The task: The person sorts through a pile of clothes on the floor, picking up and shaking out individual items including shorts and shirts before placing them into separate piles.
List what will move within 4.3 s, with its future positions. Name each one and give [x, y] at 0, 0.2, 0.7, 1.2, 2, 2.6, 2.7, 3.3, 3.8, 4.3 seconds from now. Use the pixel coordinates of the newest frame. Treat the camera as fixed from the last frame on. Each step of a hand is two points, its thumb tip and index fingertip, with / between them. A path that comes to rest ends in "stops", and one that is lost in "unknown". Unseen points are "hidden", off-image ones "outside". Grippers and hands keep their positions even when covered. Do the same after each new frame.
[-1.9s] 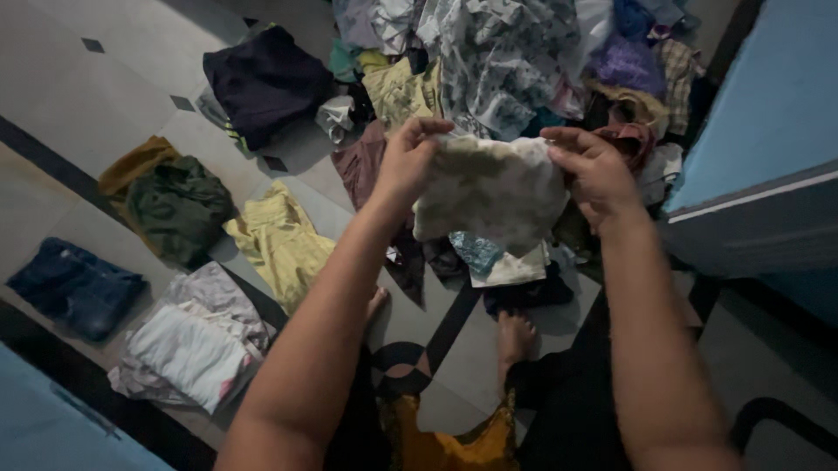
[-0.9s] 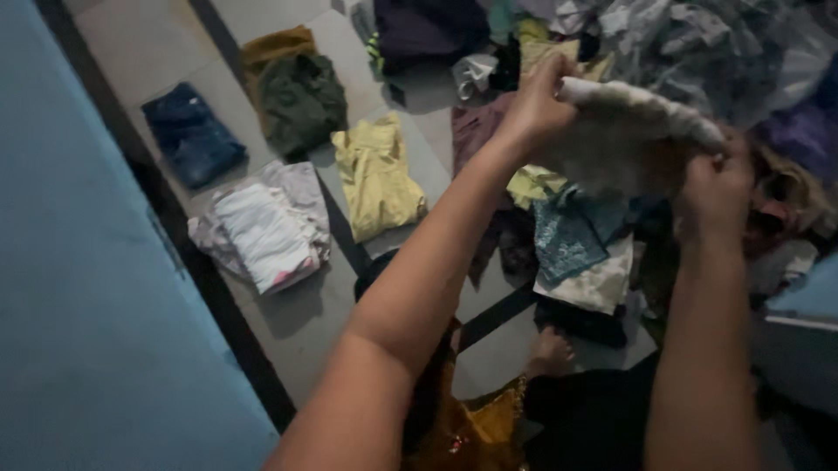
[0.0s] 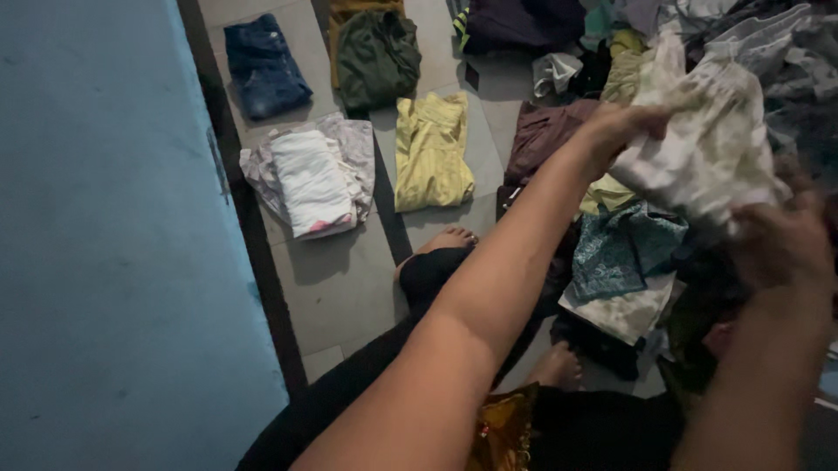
white and olive patterned shorts: [700, 137] [635, 190] [534, 230] [390, 169] [330, 153] stops
white and olive patterned shirt: [626, 311] [626, 311] [626, 311] [626, 311] [626, 311] [626, 311] [626, 311] [626, 311] [631, 307] [778, 239]
left hand: [670, 114]/[665, 135] [617, 161]/[606, 172] [501, 215]/[499, 203] [354, 190]/[342, 152] [432, 175]/[432, 157] [746, 279]/[755, 275] [790, 284]/[798, 276] [811, 275]/[814, 267] [801, 279]/[799, 271] [788, 235]/[809, 216]
right hand: [740, 213]/[774, 169] [688, 232]/[688, 203] [575, 240]/[566, 218] [434, 197]/[429, 165] [482, 230]/[474, 203] [644, 228]/[646, 208] [678, 247]/[673, 230] [637, 301]/[635, 301] [604, 318]/[600, 319] [798, 219]/[801, 216]

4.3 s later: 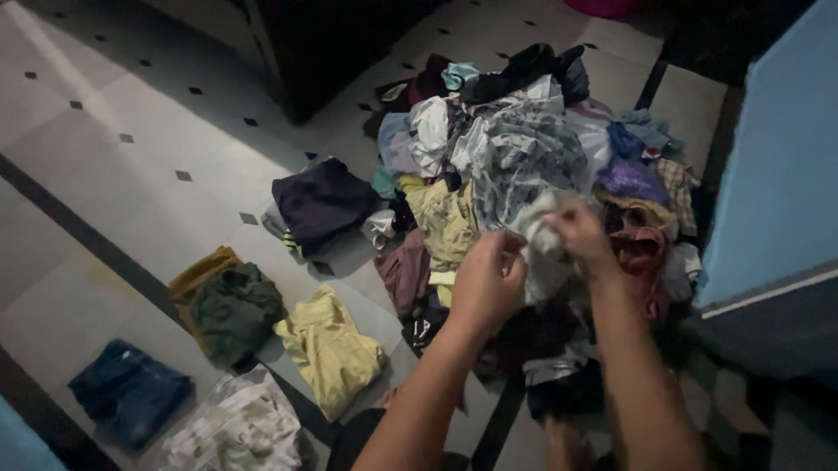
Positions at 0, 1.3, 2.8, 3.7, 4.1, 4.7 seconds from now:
white and olive patterned shirt: [543, 249] [499, 291] [438, 276] [516, 280] [533, 278] [522, 305]
left hand: [520, 259]/[519, 241] [477, 280]/[474, 270] [340, 240]/[343, 216] [390, 255]/[392, 249] [414, 240]/[405, 234] [442, 225]/[429, 209]
right hand: [549, 225]/[551, 221] [578, 283]/[564, 270] [538, 278]/[551, 268] [629, 239]/[612, 226] [670, 235]/[657, 226] [619, 231]/[630, 223]

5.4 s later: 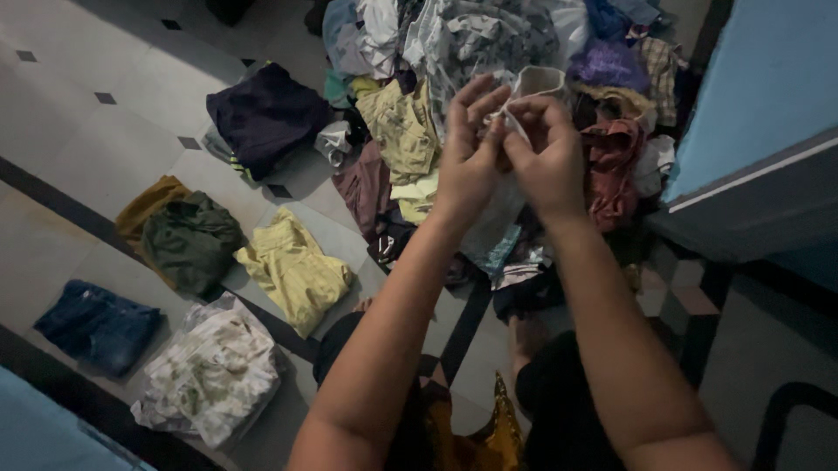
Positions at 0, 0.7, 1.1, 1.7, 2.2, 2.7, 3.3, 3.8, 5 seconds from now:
white and olive patterned shirt: [508, 177] [487, 202] [509, 161] [456, 207] [457, 211] [452, 205] [413, 175] [264, 233] [209, 356]
left hand: [502, 119]/[487, 78] [503, 154]/[473, 95] [473, 191]/[474, 166] [418, 163]/[430, 171] [418, 166]/[393, 149] [429, 189]/[426, 155] [349, 145]/[398, 167] [224, 220]/[157, 233] [287, 327]/[249, 343]
right hand: [505, 127]/[511, 110] [503, 154]/[500, 121] [539, 101]/[548, 76] [520, 175]/[515, 177] [509, 162]/[516, 141] [492, 204]/[474, 171] [443, 201]/[440, 184] [384, 249]/[363, 234] [402, 244]/[400, 231]

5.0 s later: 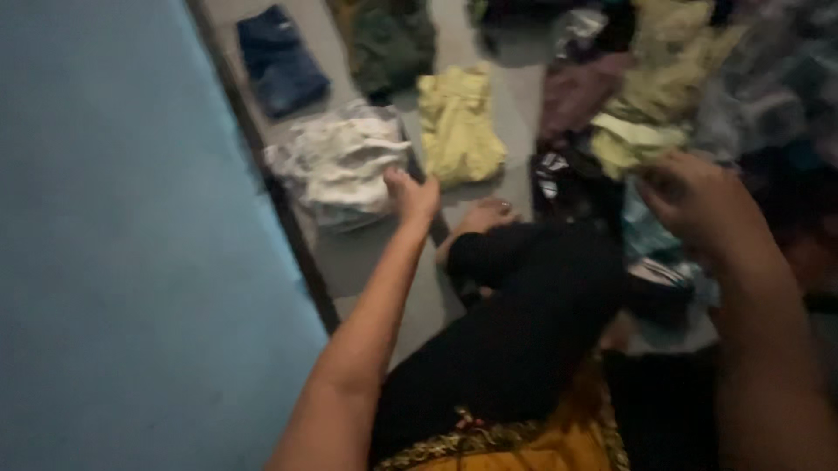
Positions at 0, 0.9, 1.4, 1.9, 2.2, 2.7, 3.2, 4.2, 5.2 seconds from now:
dark purple plaid garment: [596, 203] [596, 203] [725, 248] [708, 243] [791, 188] outside outside outside [804, 272]
left hand: [431, 174]/[390, 162] [785, 233]/[788, 203] [761, 242]/[755, 221] [739, 235]/[741, 206] [768, 223]/[773, 199] outside outside [742, 125]/[728, 130] outside/[825, 242]
right hand: [643, 191]/[648, 176] [776, 258]/[775, 245] [714, 252]/[733, 249] [736, 227]/[742, 235] outside outside outside outside outside

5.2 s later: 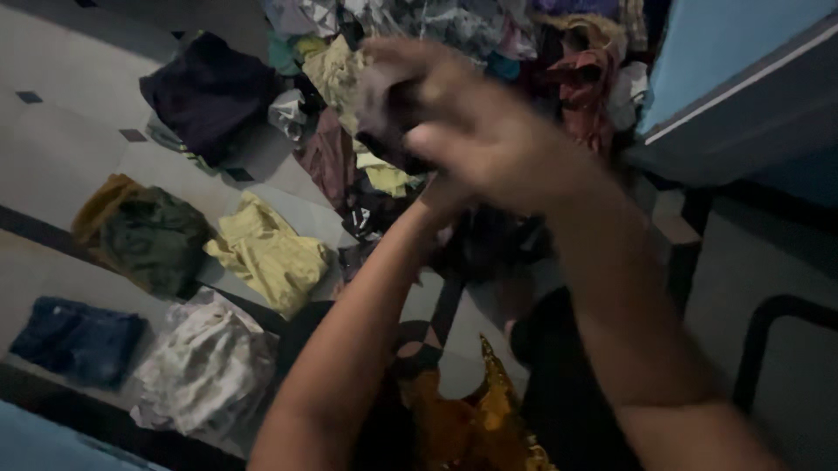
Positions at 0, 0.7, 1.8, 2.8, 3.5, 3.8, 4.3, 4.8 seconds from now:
dark purple plaid garment: [458, 216] [433, 177] [437, 245] [405, 194] [451, 188] [447, 199] [473, 179] [438, 209]
left hand: [502, 155]/[503, 150] [371, 107]/[394, 104] [438, 141]/[440, 134] [430, 201]/[401, 162] [425, 143]/[436, 115] [375, 166]/[377, 154] [326, 121]/[329, 123] [355, 92]/[372, 103]
right hand: [422, 133]/[378, 57] [525, 139]/[525, 129] [528, 182]/[531, 180] [433, 144]/[444, 139] [530, 117]/[512, 111] [570, 84]/[540, 53] [662, 33]/[656, 30] [529, 63]/[538, 68]

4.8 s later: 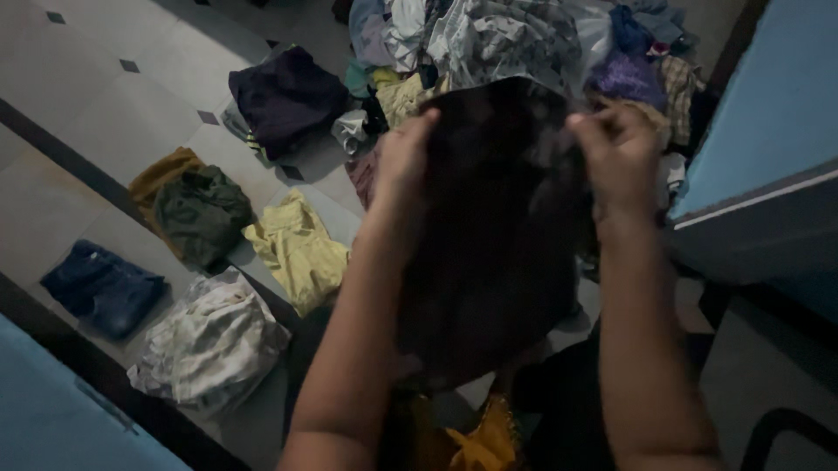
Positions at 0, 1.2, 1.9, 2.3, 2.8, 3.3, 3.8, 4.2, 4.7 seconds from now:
dark purple plaid garment: [491, 222] [483, 193] [519, 198] [524, 197] [536, 206] [546, 193] [535, 186] [519, 181] [591, 190]
left hand: [430, 115]/[440, 128] [428, 106]/[446, 115] [495, 125]/[516, 134] [504, 129]/[527, 136] [542, 147]/[561, 150] [504, 169]/[505, 129] [448, 202]/[441, 190] [393, 157]/[398, 142] [513, 212]/[528, 222]
right hand: [590, 122]/[597, 127] [577, 210]/[568, 184] [556, 173]/[533, 149] [541, 145]/[531, 136] [544, 133]/[562, 120] [617, 106]/[614, 109] [619, 79]/[622, 95] [672, 89]/[657, 90] [697, 69]/[694, 75]

